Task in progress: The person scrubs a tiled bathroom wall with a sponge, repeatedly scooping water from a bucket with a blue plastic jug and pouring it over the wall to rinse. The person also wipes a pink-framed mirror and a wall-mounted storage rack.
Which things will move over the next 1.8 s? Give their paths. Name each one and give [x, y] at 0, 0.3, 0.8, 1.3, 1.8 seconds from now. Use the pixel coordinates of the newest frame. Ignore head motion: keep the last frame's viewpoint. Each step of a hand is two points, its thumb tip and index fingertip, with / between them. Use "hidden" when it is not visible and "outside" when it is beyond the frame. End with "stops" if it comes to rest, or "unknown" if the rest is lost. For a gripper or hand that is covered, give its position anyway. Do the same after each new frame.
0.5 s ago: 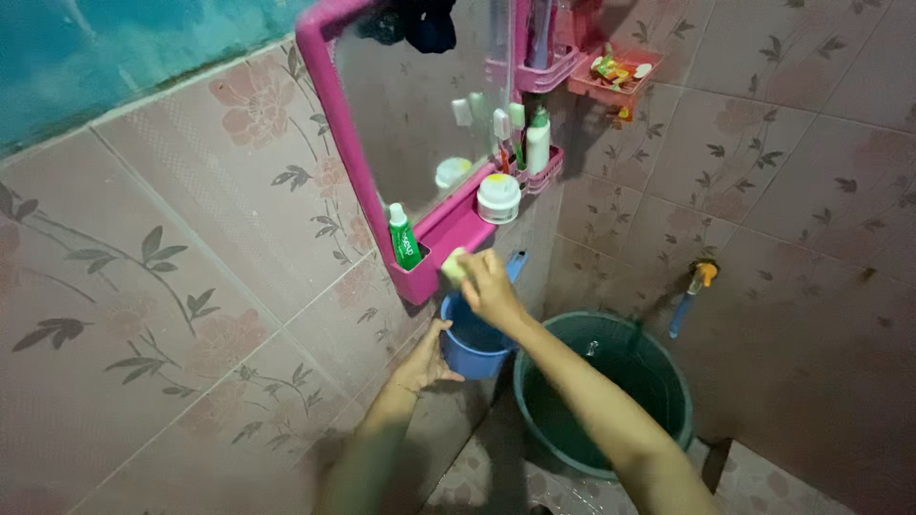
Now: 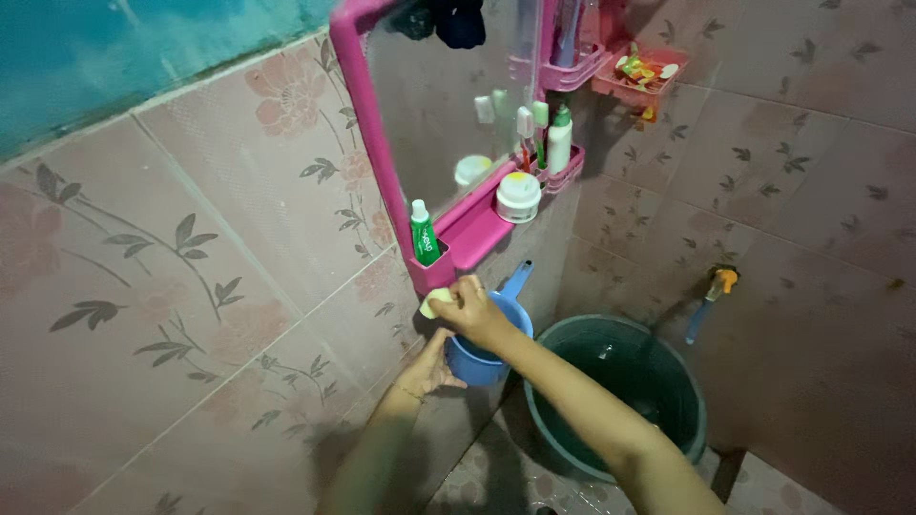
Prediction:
blue plastic jug: [484, 348] [478, 356] [470, 357] [464, 366] [475, 346]
small yellow sponge: [437, 302] [444, 301] [431, 279] [413, 324] [457, 347]
left hand: [445, 326]/[463, 334] [444, 335]/[453, 338] [437, 337]/[449, 338] [424, 334]/[447, 344] [440, 341]/[440, 337]
right hand: [446, 320]/[431, 302] [451, 314]/[438, 306] [435, 305]/[435, 283] [425, 341]/[417, 321] [466, 343]/[459, 332]

